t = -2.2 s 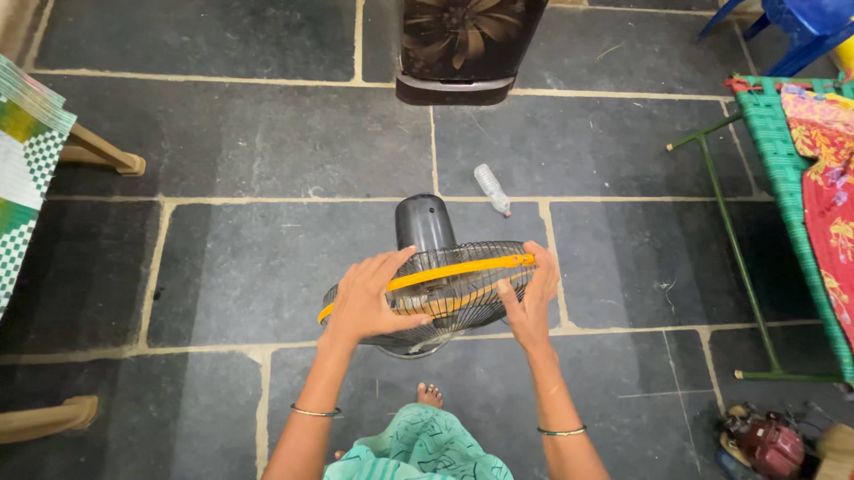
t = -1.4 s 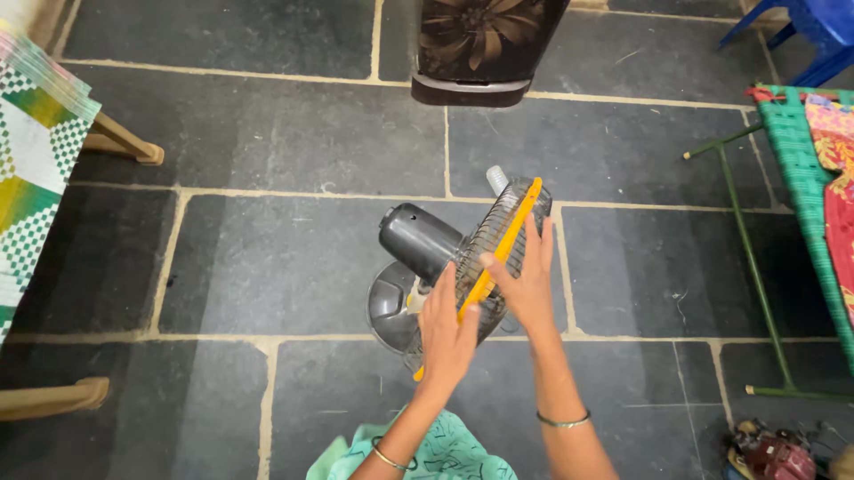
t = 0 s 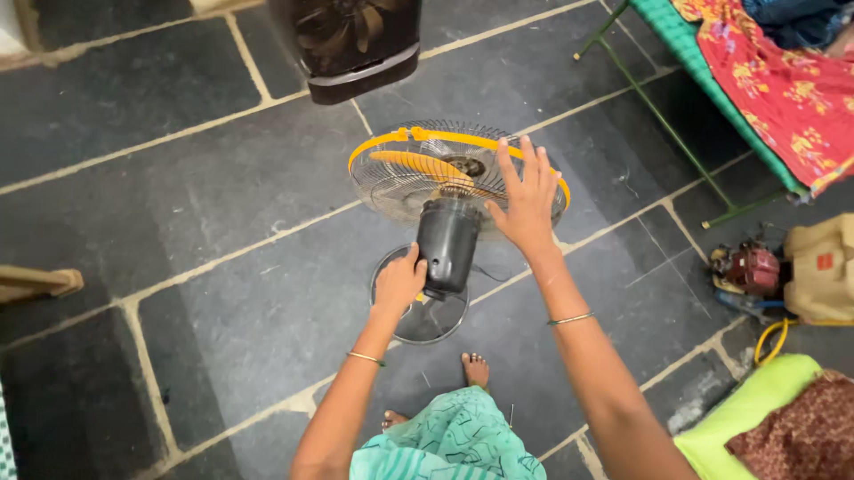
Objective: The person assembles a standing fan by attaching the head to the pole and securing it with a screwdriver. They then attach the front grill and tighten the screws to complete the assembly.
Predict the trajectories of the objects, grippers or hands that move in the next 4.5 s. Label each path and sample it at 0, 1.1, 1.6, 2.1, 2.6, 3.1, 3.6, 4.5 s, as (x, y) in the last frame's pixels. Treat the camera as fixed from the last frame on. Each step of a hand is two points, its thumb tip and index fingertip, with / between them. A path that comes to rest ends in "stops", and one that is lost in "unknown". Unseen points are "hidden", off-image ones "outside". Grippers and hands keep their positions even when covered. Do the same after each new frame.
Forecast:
black standing fan with orange-rimmed grill: (451, 207) (423, 230) (415, 239) (396, 223) (396, 236) (397, 299) (388, 310) (387, 312)
small black fan knob screw: hidden (472, 300) (472, 300) hidden hidden hidden (475, 284) (467, 281)
left hand: (425, 263)/(414, 244) (458, 259)/(428, 288) (448, 260)/(405, 290) (435, 255)/(393, 251) (439, 266)/(398, 269) (460, 285)/(424, 271) (450, 285)/(415, 277) (450, 281)/(416, 276)
right hand: (490, 207)/(502, 143) (449, 202)/(443, 144) (439, 212)/(428, 149) (460, 281)/(466, 242) (450, 280)/(447, 232) (481, 308)/(445, 259) (494, 292)/(478, 263) (477, 293)/(477, 274)

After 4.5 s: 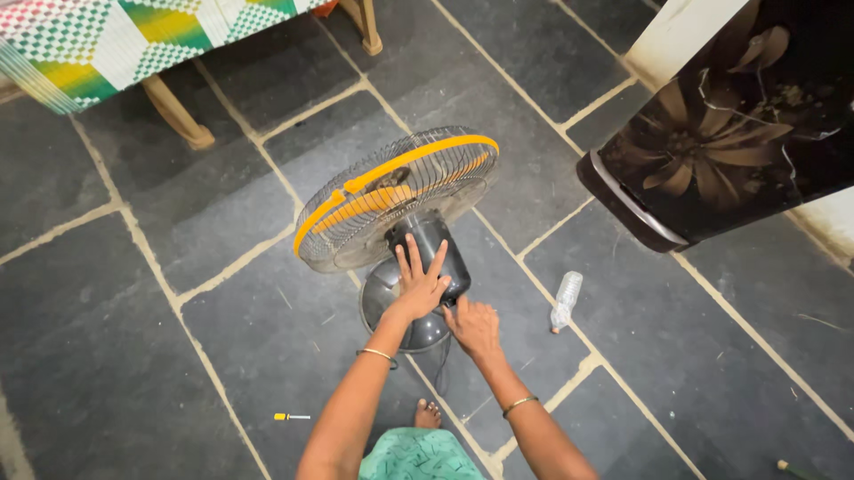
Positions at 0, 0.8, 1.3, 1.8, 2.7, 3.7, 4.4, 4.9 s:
right hand: (443, 309)/(461, 307) (451, 301)/(451, 309) (459, 305)/(465, 300) (467, 298)/(456, 307) (468, 295)/(449, 307) (465, 296)/(453, 310) (457, 310)/(448, 312) (458, 297)/(453, 307)

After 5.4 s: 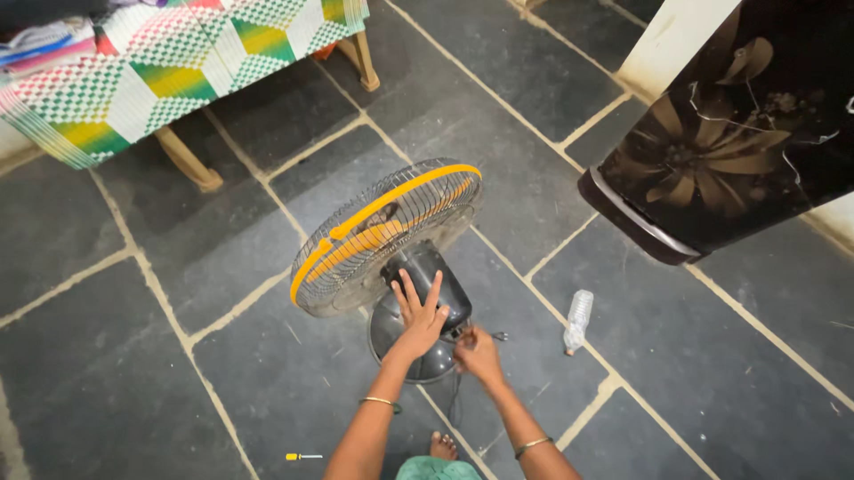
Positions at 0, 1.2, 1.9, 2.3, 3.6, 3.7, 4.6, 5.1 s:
right hand: (458, 341)/(458, 337) (474, 330)/(447, 347) (453, 335)/(457, 340) (468, 325)/(449, 341) (452, 335)/(470, 331) (455, 335)/(469, 329) (460, 331)/(464, 338) (468, 329)/(462, 334)

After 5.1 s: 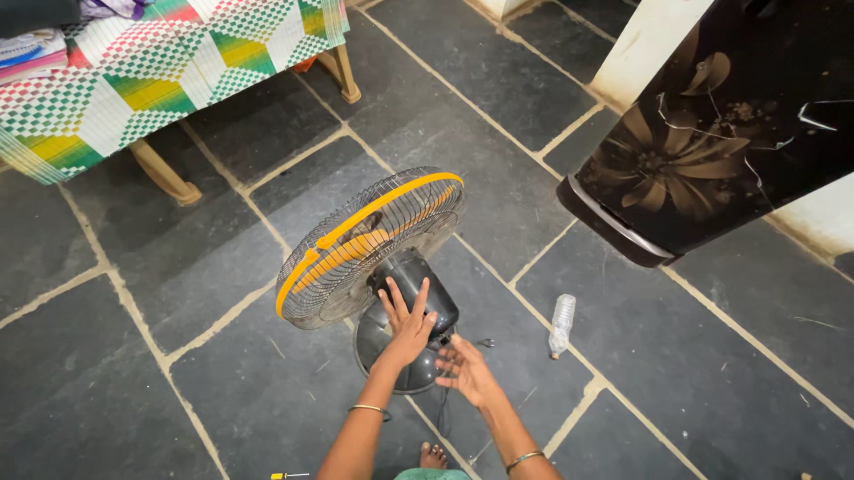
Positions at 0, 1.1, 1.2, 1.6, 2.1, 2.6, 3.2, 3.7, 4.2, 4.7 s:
right hand: (457, 338)/(451, 344) (429, 348)/(447, 341) (435, 344)/(442, 345) (453, 329)/(430, 348) (431, 348)/(448, 340) (439, 347)/(437, 349) (433, 344)/(447, 334) (435, 336)/(431, 342) (452, 328)/(435, 341) (426, 344)/(446, 336)

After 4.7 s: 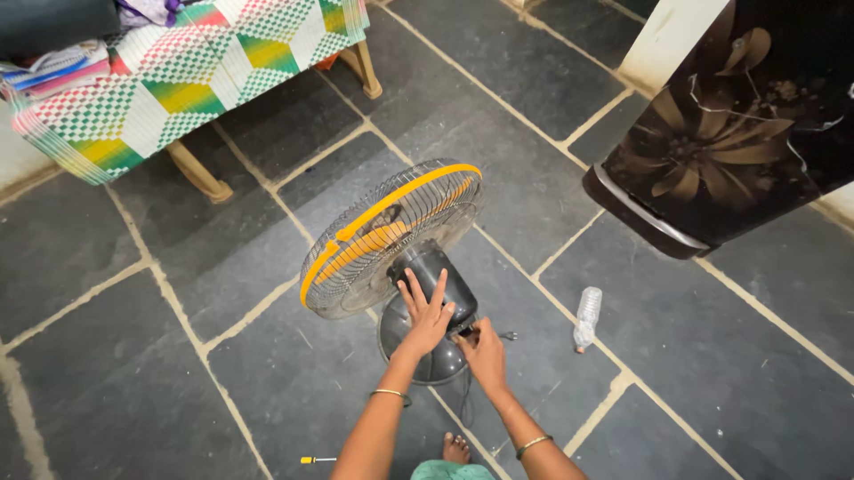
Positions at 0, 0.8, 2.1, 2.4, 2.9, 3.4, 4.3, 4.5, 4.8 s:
right hand: (452, 336)/(473, 329) (464, 329)/(468, 332) (459, 338)/(473, 327) (454, 337)/(473, 323) (476, 338)/(460, 341) (472, 330)/(464, 336) (475, 324)/(453, 339) (473, 328)/(461, 335) (456, 340)/(468, 330)

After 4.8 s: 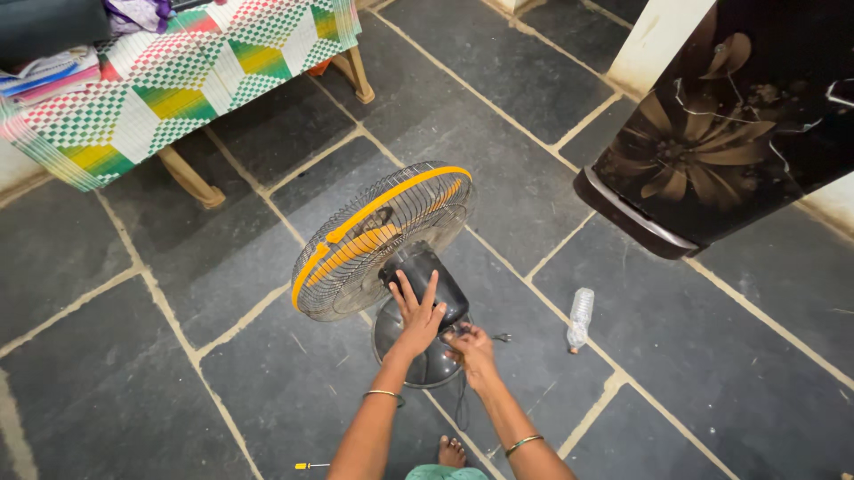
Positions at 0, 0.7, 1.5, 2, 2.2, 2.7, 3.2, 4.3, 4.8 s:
right hand: (449, 336)/(460, 325) (471, 325)/(444, 336) (460, 327)/(462, 327) (449, 337)/(460, 325) (458, 333)/(460, 328) (448, 331)/(464, 318) (470, 325)/(453, 332) (457, 330)/(462, 323) (466, 339)/(465, 326)

